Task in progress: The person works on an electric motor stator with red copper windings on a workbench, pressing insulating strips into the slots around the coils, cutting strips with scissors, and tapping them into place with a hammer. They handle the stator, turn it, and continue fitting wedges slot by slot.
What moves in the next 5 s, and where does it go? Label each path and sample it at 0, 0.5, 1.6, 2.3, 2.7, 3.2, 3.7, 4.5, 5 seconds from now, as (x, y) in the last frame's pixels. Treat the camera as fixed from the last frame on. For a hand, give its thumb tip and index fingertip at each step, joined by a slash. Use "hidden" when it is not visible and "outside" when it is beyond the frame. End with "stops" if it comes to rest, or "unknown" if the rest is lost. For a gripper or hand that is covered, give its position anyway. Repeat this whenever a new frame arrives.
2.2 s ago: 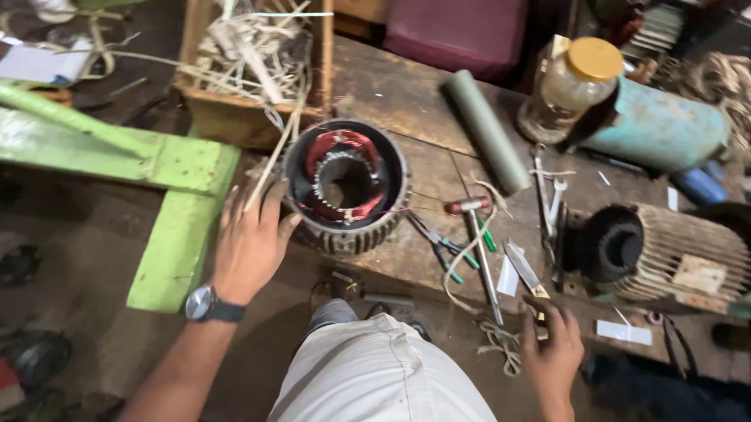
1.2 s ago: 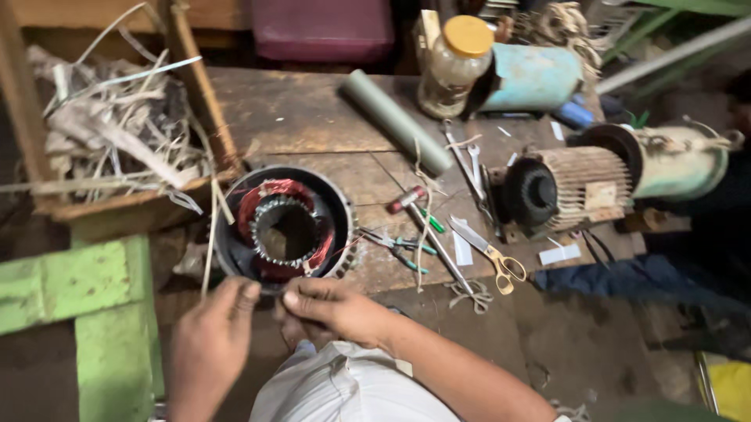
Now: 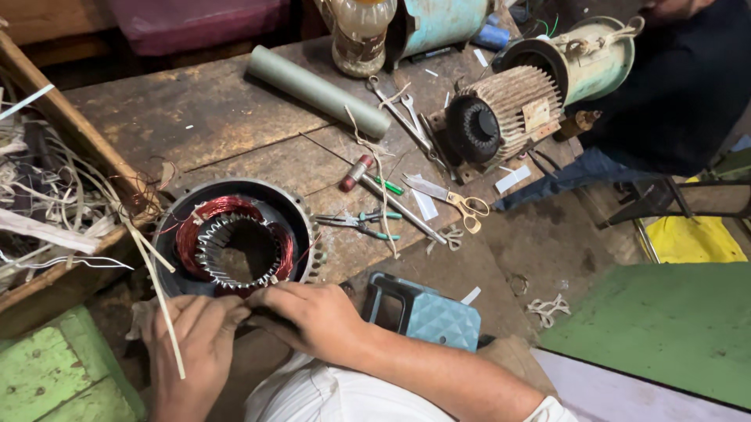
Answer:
short piece of copper wire: hidden hidden (417, 289) (343, 270) hidden hidden hidden hidden hidden
left hand: (243, 312)/(236, 300) (216, 314)/(210, 303) (376, 282)/(375, 270) (310, 250)/(300, 246) (303, 278)/(288, 262) (285, 262)/(273, 258) (292, 250)/(285, 251) (264, 292)/(181, 322) (266, 301)/(192, 313)
right hand: (261, 326)/(253, 302) (258, 330)/(236, 306) (457, 302)/(459, 293) (351, 251)/(344, 260) (324, 278)/(308, 265) (300, 241)/(278, 240) (313, 240)/(284, 222) (216, 151)/(200, 147) (209, 174)/(187, 148)

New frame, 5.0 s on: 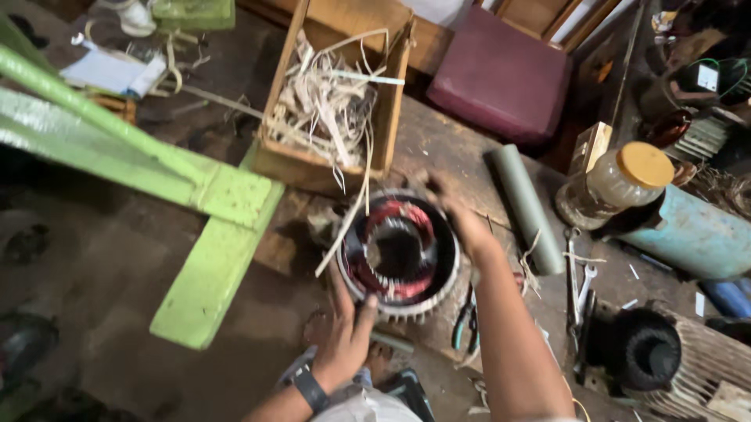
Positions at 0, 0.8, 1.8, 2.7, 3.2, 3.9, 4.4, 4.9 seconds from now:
motor stator with red copper windings: (397, 251) (420, 271) (414, 269) (407, 262) stops
left hand: (372, 298)/(330, 257) (392, 217)/(407, 197) (406, 229)/(403, 220) (411, 320)/(417, 299) (412, 322)/(406, 307) (447, 393)/(432, 360) (411, 368)/(398, 347) (311, 293)/(316, 303)
right hand: (429, 195)/(426, 171) (512, 283)/(514, 280) (421, 395)/(433, 371) (440, 354)/(446, 326) (445, 349)/(443, 311) (450, 368)/(433, 326) (480, 322)/(465, 313) (515, 278)/(494, 277)

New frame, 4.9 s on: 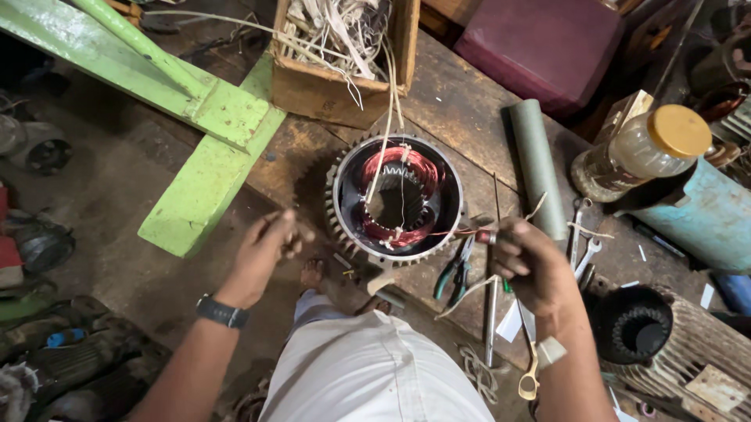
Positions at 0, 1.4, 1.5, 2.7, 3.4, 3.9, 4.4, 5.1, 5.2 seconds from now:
green-handled pliers: (458, 265) (458, 265) (458, 265) (458, 265) (458, 265) (467, 259) (597, 269) (406, 238) (407, 243)
beige tying string: (483, 284) (483, 284) (483, 284) (483, 284) (483, 284) (511, 283) (549, 281) (475, 288) (464, 290)
left hand: (299, 220)/(304, 232) (395, 290)/(401, 268) (402, 268)/(409, 248) (389, 256)/(387, 239) (404, 255)/(387, 236) (405, 253)/(386, 238) (380, 246)/(384, 234) (388, 245)/(385, 233) (388, 245)/(384, 233)
right hand: (509, 229)/(488, 228) (513, 275)/(520, 275) (503, 282)/(514, 281) (500, 310)/(504, 287) (493, 306)/(510, 293) (449, 282)/(476, 273) (599, 313)/(647, 307) (443, 316)/(448, 288) (438, 325)/(446, 294)

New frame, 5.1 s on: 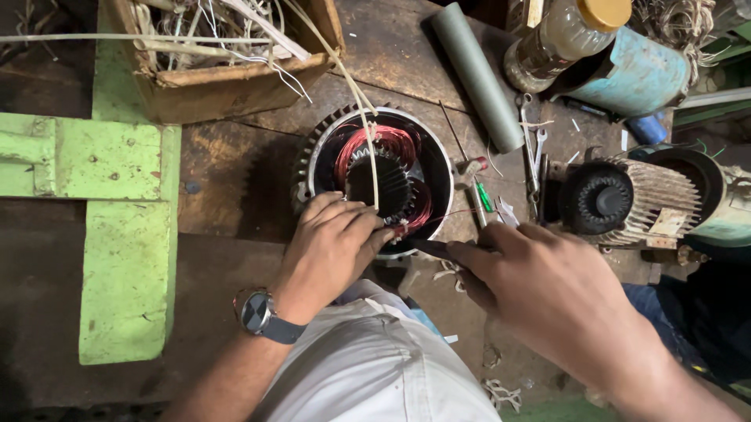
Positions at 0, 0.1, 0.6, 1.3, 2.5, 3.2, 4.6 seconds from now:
green-handled pliers: (448, 250) (449, 253) (469, 267) (454, 265) (608, 254) (570, 225) (543, 204)
beige tying string: (513, 264) (504, 271) (463, 304) hidden (554, 265) (378, 311) (407, 279)
left hand: (387, 235)/(377, 224) (387, 235)/(376, 224) (386, 233)/(376, 226) (391, 232)/(377, 227) (427, 269)/(423, 241) (390, 315)/(382, 297) (407, 312)/(405, 300)
right hand: (477, 284)/(466, 252) (474, 293)/(466, 258) (484, 307)/(472, 267) (468, 295)/(465, 259) (605, 285)/(592, 244) (556, 239)/(565, 220) (533, 235)/(527, 230)

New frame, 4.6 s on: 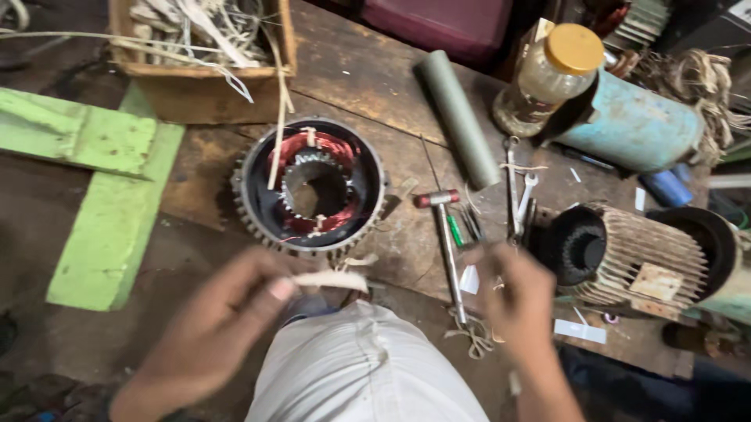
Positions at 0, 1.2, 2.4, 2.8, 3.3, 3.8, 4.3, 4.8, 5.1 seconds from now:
green-handled pliers: (475, 229) (417, 290) (403, 327) (443, 320) (432, 315) (388, 257) (381, 254) (384, 294) (392, 298)
beige tying string: (329, 280) (286, 259) (290, 268) (290, 217) (321, 230) (333, 241) (331, 236) (333, 238) (327, 247)
left hand: (284, 290)/(293, 284) (340, 219)/(346, 221) (323, 257)/(340, 257) (319, 195)/(324, 201) (322, 202)/(321, 208) (338, 233)/(351, 232) (343, 229)/(344, 226) (328, 243)/(346, 240) (327, 245)/(336, 242)
right hand: (482, 268)/(479, 263) (445, 325)/(437, 276) (407, 361)/(413, 317) (439, 352)/(452, 313) (433, 347)/(444, 309) (432, 298)/(398, 244) (427, 291)/(394, 242) (397, 326)/(389, 281) (422, 333)/(412, 294)

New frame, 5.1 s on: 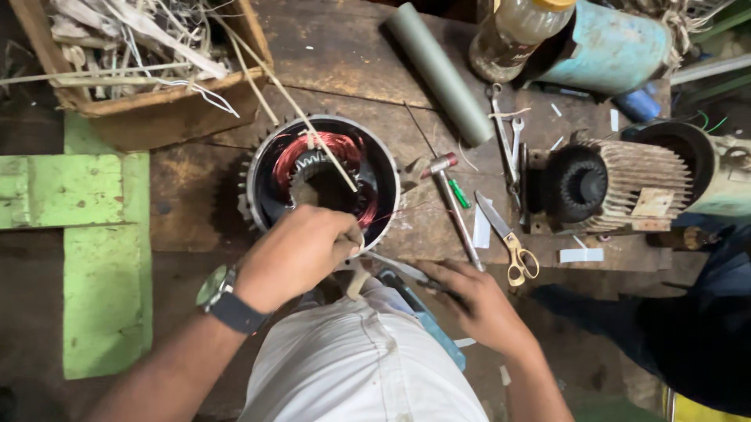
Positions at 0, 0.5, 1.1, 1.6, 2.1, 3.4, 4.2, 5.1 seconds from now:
motor stator with red copper windings: (322, 188) (322, 188) (322, 188) (322, 188) (322, 188) (323, 190) (332, 197) (333, 200)
green-handled pliers: (417, 274) (484, 206) stops
red-headed hammer with metal handle: (455, 211) (455, 211) (455, 211) (455, 211) (455, 211) (413, 221) (427, 181) (404, 253)
beige tying string: (356, 250) (368, 280) (361, 234) (406, 246) (379, 243) (344, 235) stops
left hand: (350, 245)/(357, 238) (355, 225)/(348, 220) (347, 213)/(332, 205) (326, 210)/(316, 211) (330, 191)/(324, 200) (353, 272)/(333, 257) (347, 281)/(338, 278) (355, 291)/(337, 281)
right hand: (452, 299)/(437, 266) (498, 230)/(510, 202) (388, 243)/(361, 222) (408, 224)/(398, 224) (392, 254)/(395, 246) (484, 257)/(476, 236) (498, 233)/(471, 194) (476, 310)/(467, 272)

